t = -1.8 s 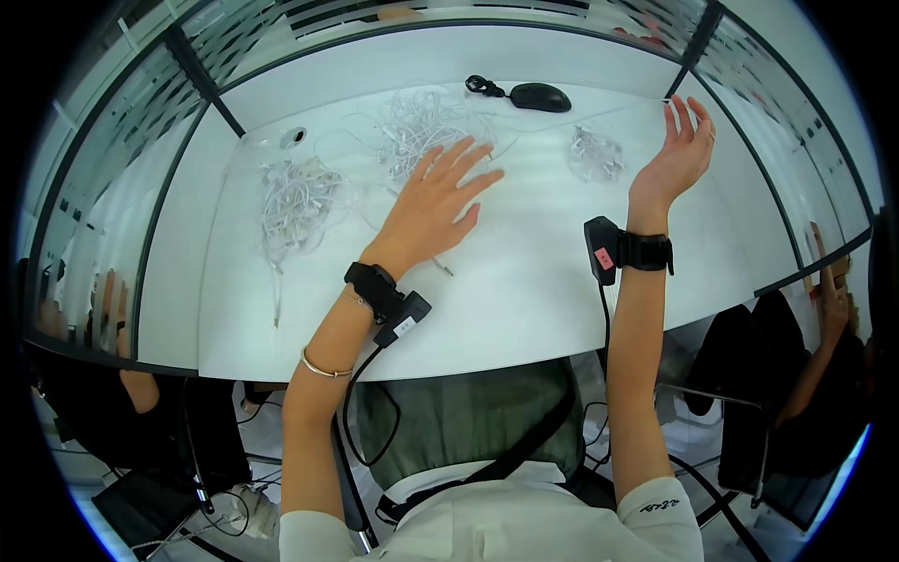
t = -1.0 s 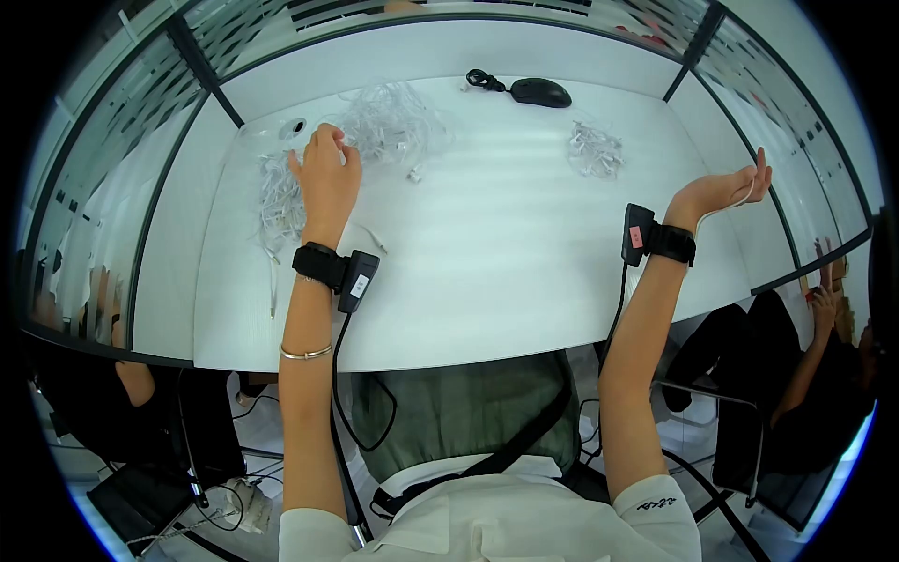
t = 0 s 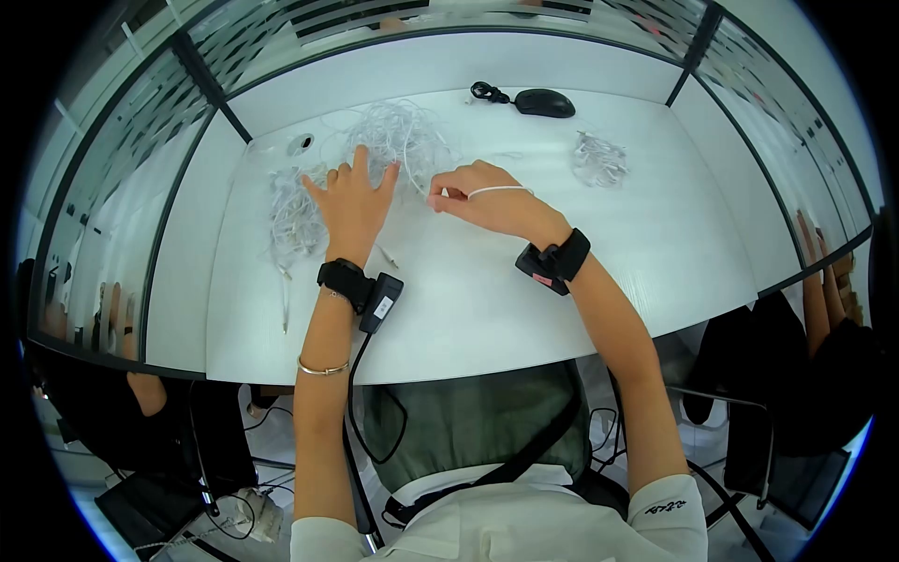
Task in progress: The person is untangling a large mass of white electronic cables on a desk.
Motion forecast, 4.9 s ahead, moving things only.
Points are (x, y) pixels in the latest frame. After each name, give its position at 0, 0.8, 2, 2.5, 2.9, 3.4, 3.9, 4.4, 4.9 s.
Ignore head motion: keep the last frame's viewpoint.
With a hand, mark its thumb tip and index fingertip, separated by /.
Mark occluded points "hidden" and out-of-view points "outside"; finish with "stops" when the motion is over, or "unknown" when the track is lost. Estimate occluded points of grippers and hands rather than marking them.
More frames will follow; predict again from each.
large tangle of white cables: (398, 143) (391, 160) (430, 164) (420, 173) (411, 176) (403, 179) (403, 180) (406, 179) (418, 179)
left hand: (392, 167)/(360, 149) (368, 176)/(339, 150) (372, 137)/(382, 123) (484, 171)/(488, 156) (449, 177)/(437, 157) (443, 187)/(426, 169) (450, 198)/(428, 183) (444, 195)/(423, 185) (429, 180)/(416, 160)
right hand: (437, 202)/(444, 203) (679, 114)/(667, 138) (704, 92)/(681, 88) (753, 125)/(750, 145) (699, 103)/(695, 130) (460, 196)/(480, 169) (462, 200)/(458, 178) (455, 194)/(460, 184) (480, 162)/(486, 180)

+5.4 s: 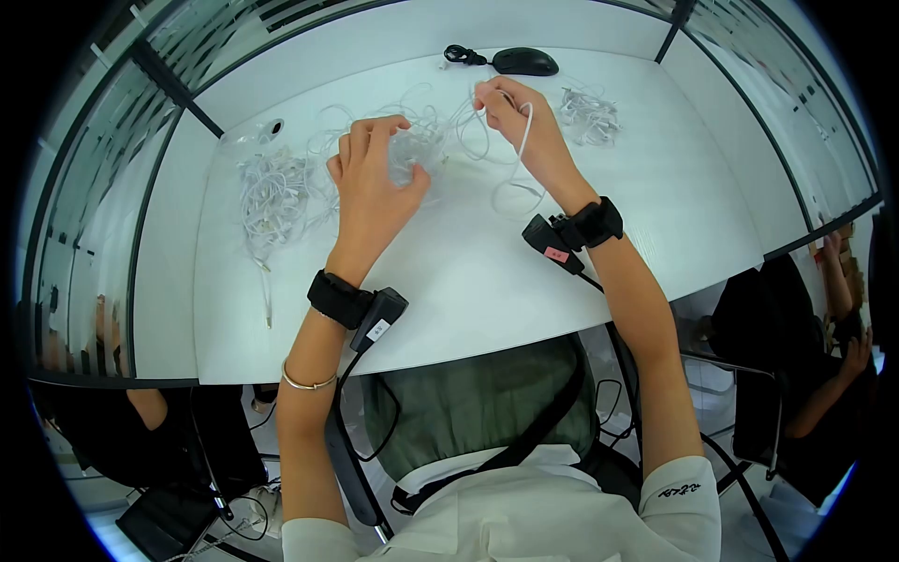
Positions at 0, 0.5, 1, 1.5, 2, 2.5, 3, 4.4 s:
left hand: (411, 171)/(410, 124) (417, 177)/(415, 117) (440, 183)/(435, 149) (430, 167)/(422, 117) (421, 161)/(390, 161) (420, 186)/(402, 162) (410, 162)/(391, 146) (405, 161)/(399, 137)
right hand: (480, 85)/(477, 112) (453, 138)/(490, 156) (457, 151)/(490, 161) (473, 94)/(497, 134) (465, 112)/(491, 143) (453, 185)/(497, 192) (461, 149)/(489, 160) (473, 105)/(480, 129)

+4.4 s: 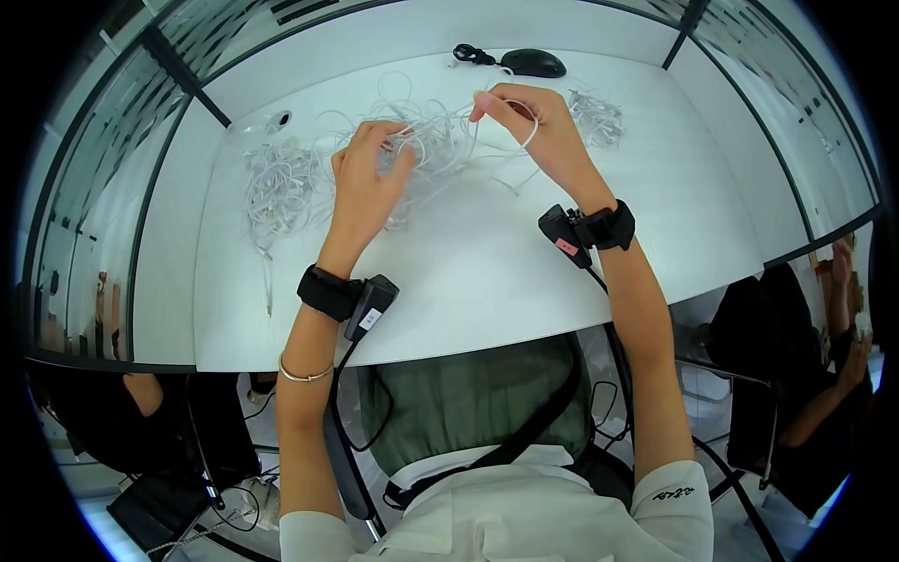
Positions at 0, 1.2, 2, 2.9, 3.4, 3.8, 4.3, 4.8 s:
large tangle of white cables: (412, 152) (386, 165) (391, 158) (454, 128) (450, 150) (427, 148) (427, 162) (477, 141)
left hand: (410, 155)/(406, 131) (342, 138)/(349, 129) (356, 127)/(357, 113) (457, 192)/(423, 106) (390, 141)/(398, 135) (361, 133)/(367, 119) (322, 110)/(364, 118) (445, 191)/(453, 146)
right hand: (479, 102)/(485, 126) (577, 77)/(572, 66) (442, 222)/(416, 184) (536, 58)/(511, 66) (528, 79)/(521, 68) (478, 110)/(477, 92) (443, 157)/(442, 129) (572, 46)/(533, 70)

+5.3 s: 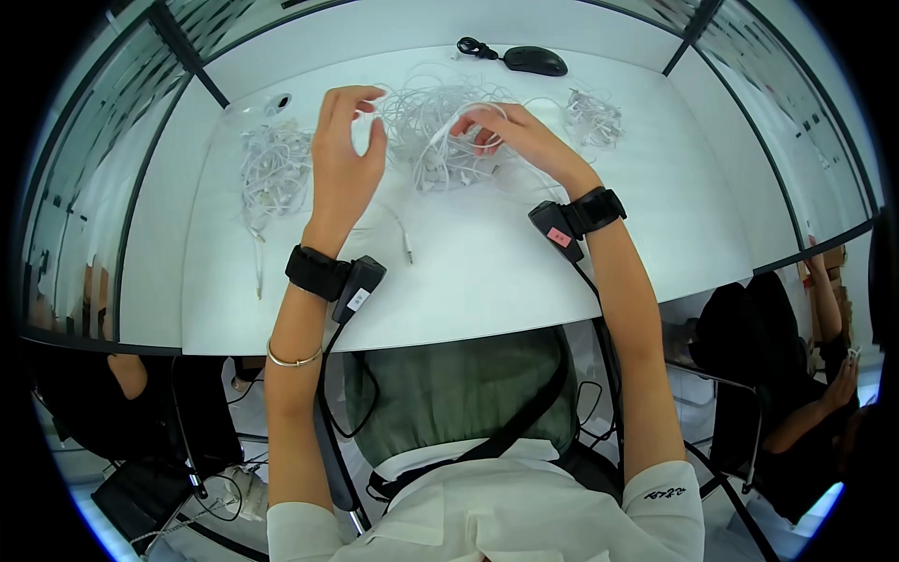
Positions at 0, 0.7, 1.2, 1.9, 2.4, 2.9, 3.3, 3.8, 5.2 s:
large tangle of white cables: (440, 138) (432, 131) (403, 141) (426, 143) (410, 136) (429, 133) (399, 130) (413, 134) (432, 128)
left hand: (378, 120)/(380, 92) (380, 110)/(376, 100) (318, 104)/(321, 146) (301, 103)/(319, 112) (313, 104)/(343, 105) (256, 121)/(284, 111) (222, 145)/(245, 130) (258, 119)/(279, 117) (475, 123)/(491, 107)
right hand: (476, 110)/(460, 132) (561, 55)/(525, 44) (458, 133)/(449, 111) (559, 51)/(556, 62) (452, 148)/(450, 129) (600, 55)/(562, 62) (690, 100)/(671, 90) (665, 71)/(654, 78) (522, 127)/(529, 129)

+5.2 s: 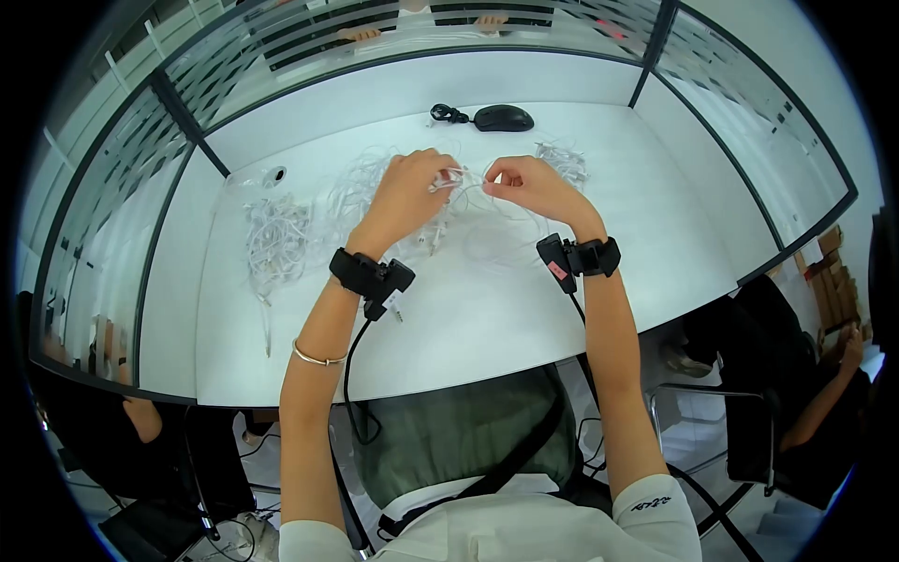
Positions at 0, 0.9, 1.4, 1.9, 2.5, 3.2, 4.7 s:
large tangle of white cables: (407, 200) (436, 176) (449, 187) (430, 201) (439, 212) (437, 209) (425, 204)
left hand: (445, 191)/(457, 175) (268, 140)/(284, 169) (278, 160)/(281, 183) (319, 235)/(341, 188) (428, 206)/(438, 176) (418, 199)/(414, 191) (389, 183)/(386, 182)
right hand: (486, 190)/(494, 190) (636, 108)/(628, 112) (637, 107)/(626, 105) (575, 112)/(568, 129) (598, 192)/(585, 200) (499, 148)/(495, 140) (459, 191)/(461, 185)

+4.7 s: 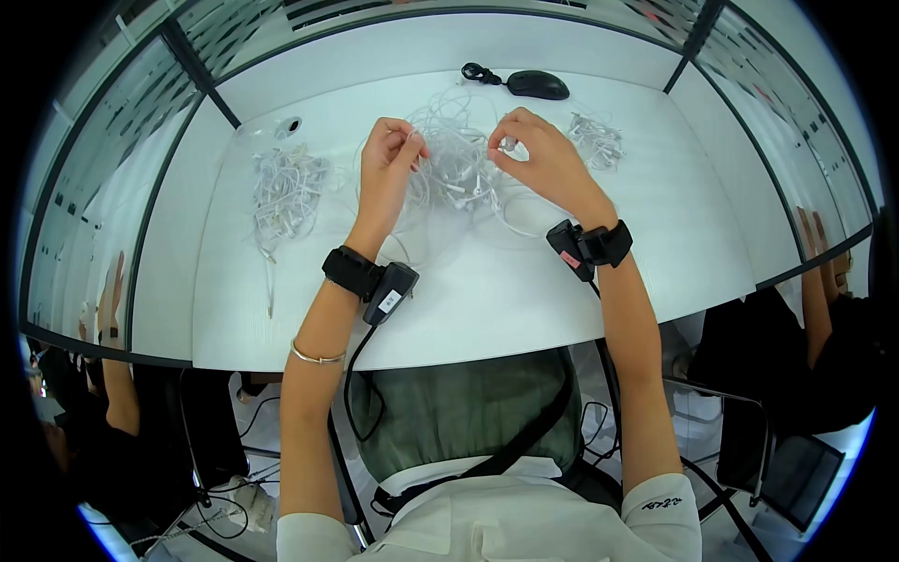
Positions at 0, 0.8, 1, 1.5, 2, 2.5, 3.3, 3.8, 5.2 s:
large tangle of white cables: (457, 162) (460, 168) (465, 168) (463, 170) (458, 172) (464, 171) (457, 179) (456, 181) (462, 187)
left hand: (419, 136)/(415, 135) (453, 154)/(449, 146) (457, 157)/(455, 149) (427, 161)/(429, 163) (431, 131)/(433, 131) (439, 145)/(437, 145) (468, 171)/(465, 159) (439, 136)/(439, 136) (455, 158)/(462, 150)
right hand: (495, 152)/(497, 146) (481, 133)/(482, 130) (477, 125)/(479, 123) (566, 108)/(575, 57) (464, 145)/(463, 146) (491, 135)/(490, 119) (462, 119)/(501, 137) (468, 127)/(464, 135) (449, 102)/(445, 94)

